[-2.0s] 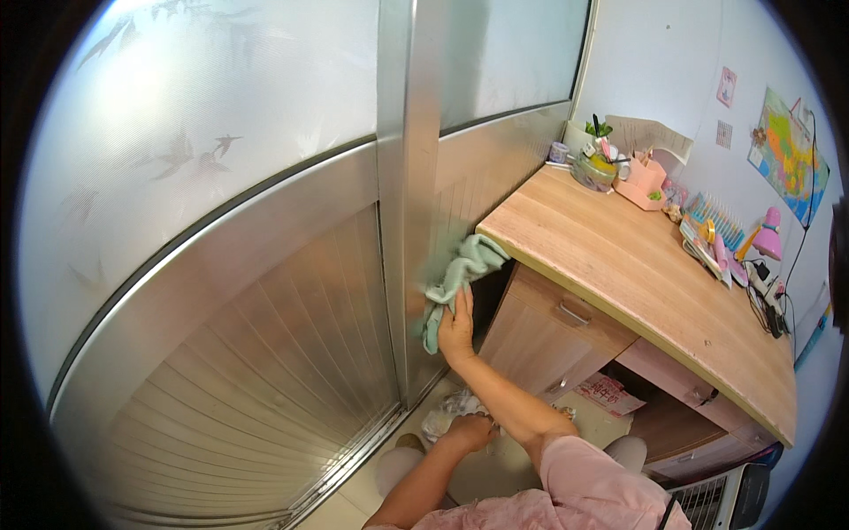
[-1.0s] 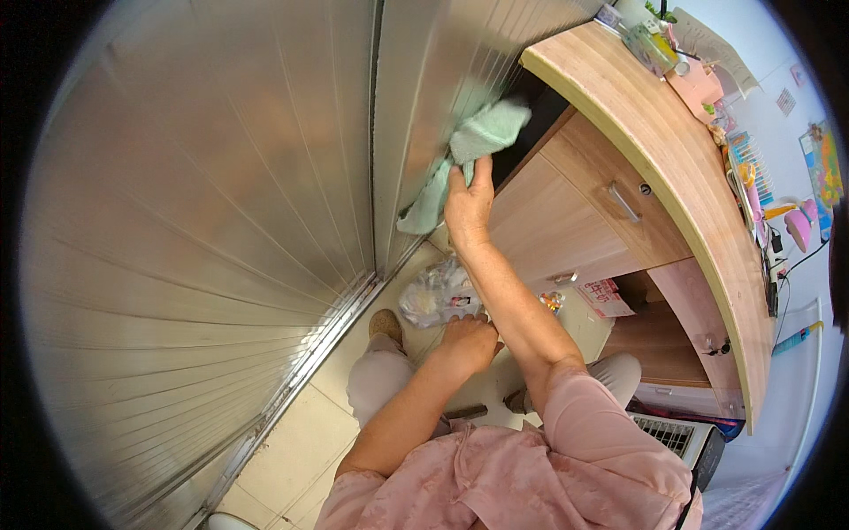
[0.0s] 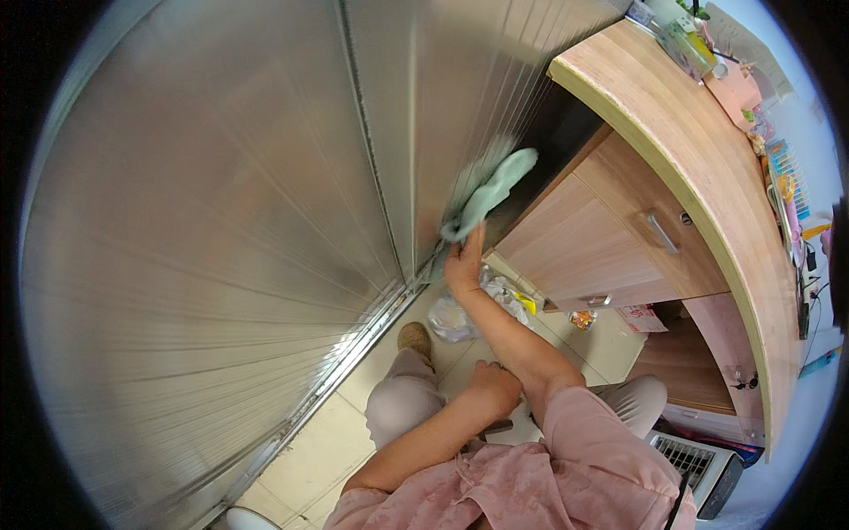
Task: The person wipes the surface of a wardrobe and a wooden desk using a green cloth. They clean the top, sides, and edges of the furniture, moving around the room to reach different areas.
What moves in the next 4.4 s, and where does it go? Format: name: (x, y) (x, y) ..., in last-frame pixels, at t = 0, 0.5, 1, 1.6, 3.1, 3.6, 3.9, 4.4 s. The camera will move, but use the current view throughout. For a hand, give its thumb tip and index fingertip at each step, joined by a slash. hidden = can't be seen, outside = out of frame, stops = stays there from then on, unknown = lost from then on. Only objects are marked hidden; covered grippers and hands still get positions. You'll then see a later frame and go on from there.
green cloth: (488, 196) (484, 194) (502, 166) (518, 144) hidden (693, 141) (695, 168) (784, 332)
left hand: (514, 401)/(507, 385) (519, 400)/(509, 383) (523, 401)/(509, 385) (516, 377)/(499, 361) (498, 348)/(485, 328) (514, 350)/(503, 329) (521, 349)/(510, 325) (526, 350)/(514, 326)
right hand: (459, 242)/(476, 210) (485, 206)/(494, 193) (472, 218)/(481, 182) (494, 174)/(481, 133) unknown

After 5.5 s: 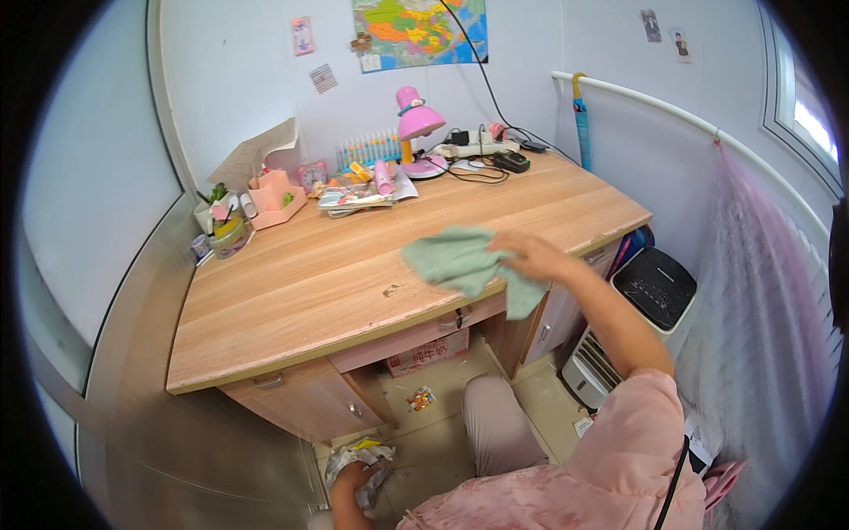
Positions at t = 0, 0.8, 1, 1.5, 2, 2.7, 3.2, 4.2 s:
green cloth: (468, 262) (381, 272) (439, 214) (303, 263) (206, 368) (233, 340) (260, 344) (456, 284)
left hand: (378, 469)/(366, 466) (379, 469)/(368, 467) (382, 464)/(371, 462) (380, 463)/(369, 460) (371, 471)/(361, 469) (368, 472)/(358, 469) (370, 470)/(359, 467) (351, 443)/(345, 437)
right hand: (509, 256)/(500, 241) (417, 276)/(404, 256) (442, 224)/(443, 212) (327, 268)/(320, 256) (235, 341)/(217, 334) (268, 327)/(248, 319) (287, 344)/(266, 327) (501, 297)/(478, 287)

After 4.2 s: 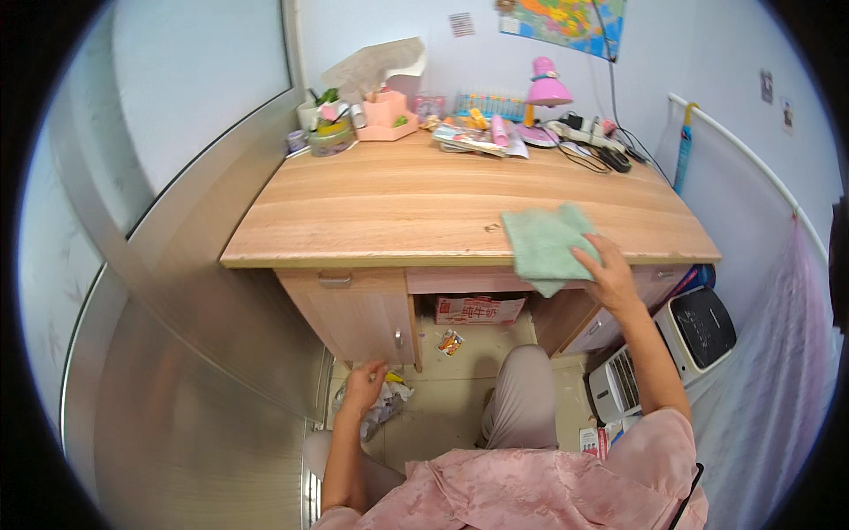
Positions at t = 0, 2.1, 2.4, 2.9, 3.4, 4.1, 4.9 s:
green cloth: (549, 245) (724, 316) (686, 313) (675, 326) (696, 314) (690, 395) (626, 297)
left hand: (385, 367)/(380, 360) (414, 219)/(406, 216) stops
right hand: (583, 271)/(569, 253) (708, 314)/(714, 315) (692, 339)/(696, 330) (673, 352)/(678, 338) (704, 338)/(707, 324) (676, 401)/(691, 394) (616, 295)/(631, 290)

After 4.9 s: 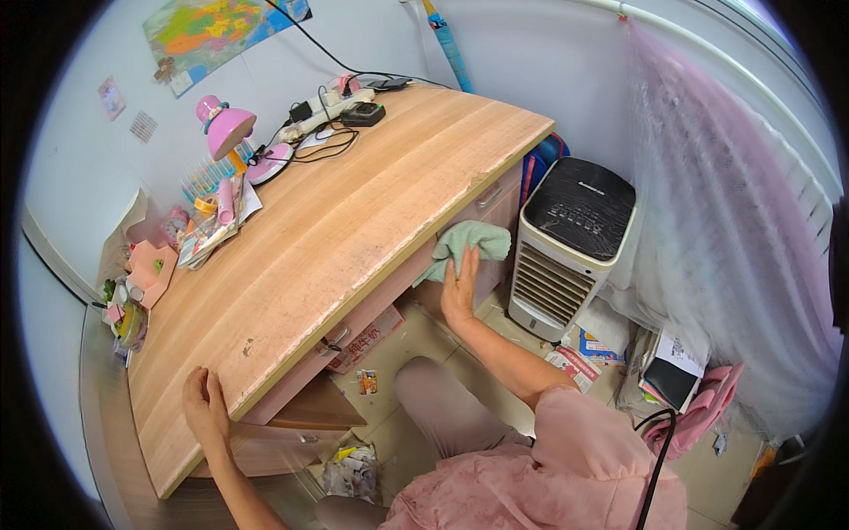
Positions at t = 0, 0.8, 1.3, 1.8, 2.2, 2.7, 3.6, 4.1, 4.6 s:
green cloth: (467, 248) (501, 233) (501, 249) (470, 307) (411, 282) (375, 316) (305, 262) (395, 165) (336, 175)
right hand: (453, 256)/(468, 236) (497, 233)/(509, 228) (500, 248)/(512, 241) (488, 298)/(480, 296) (407, 310)/(405, 281) (379, 326)/(377, 300) (328, 297)/(308, 264) (355, 190)/(372, 175) (310, 214)/(316, 195)

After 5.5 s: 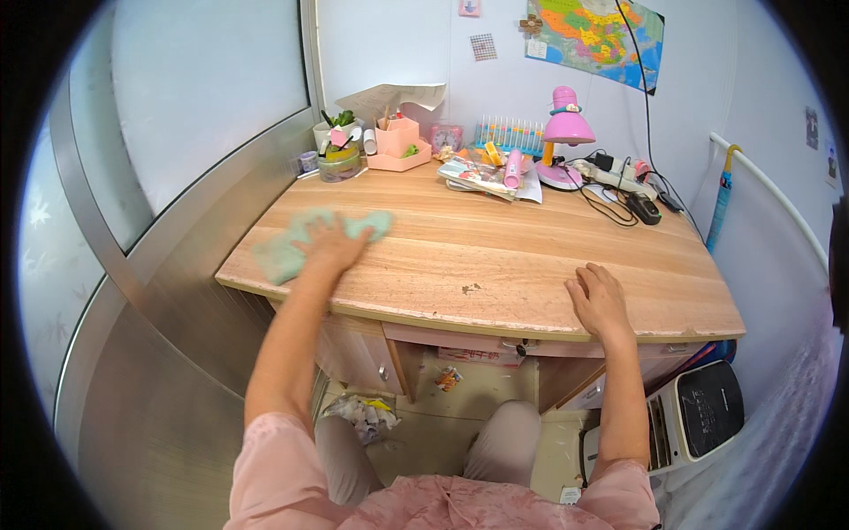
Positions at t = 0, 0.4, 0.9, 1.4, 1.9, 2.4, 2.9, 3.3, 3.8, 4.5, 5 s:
green cloth: (316, 242) (500, 283) (326, 215) (370, 254) (404, 284) (339, 275) (307, 279) (479, 347) (384, 325) (315, 342) (328, 362)
left hand: (379, 232)/(350, 217) (519, 295)/(518, 268) (353, 205)/(337, 201) (382, 263)/(377, 238) (427, 304)/(424, 266) (361, 284)/(351, 260) (324, 304)/(302, 276) (480, 363)/(471, 341) (406, 331)/(376, 316) (338, 342)/(322, 329) (349, 342)/(322, 341)

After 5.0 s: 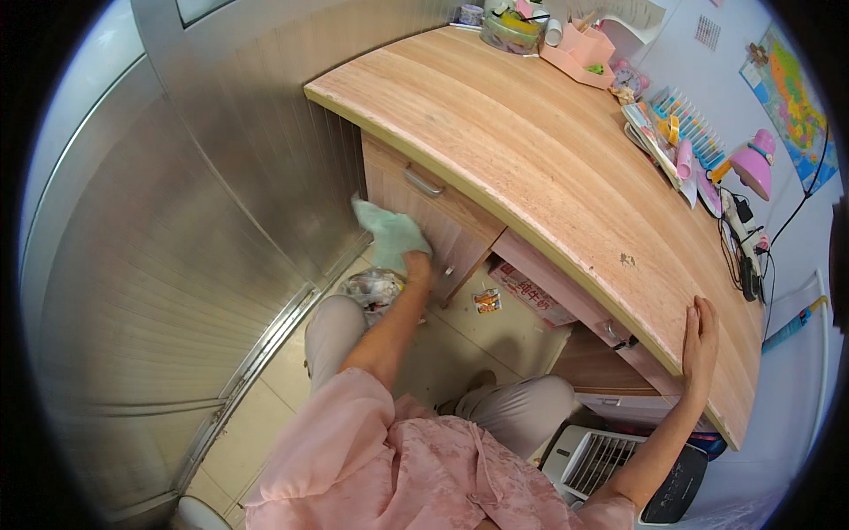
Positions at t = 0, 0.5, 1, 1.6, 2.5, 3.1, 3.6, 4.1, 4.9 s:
green cloth: (393, 236) (372, 239) (422, 233) (359, 182) (500, 110) (517, 93) (593, 208) (573, 192) outside
left hand: (429, 225)/(397, 209) (408, 230)/(397, 225) (456, 256)/(439, 231) (359, 201)/(364, 174) (510, 105)/(504, 101) (538, 108)/(515, 79) (588, 237)/(580, 165) (581, 241)/(578, 185) (285, 24)/outside

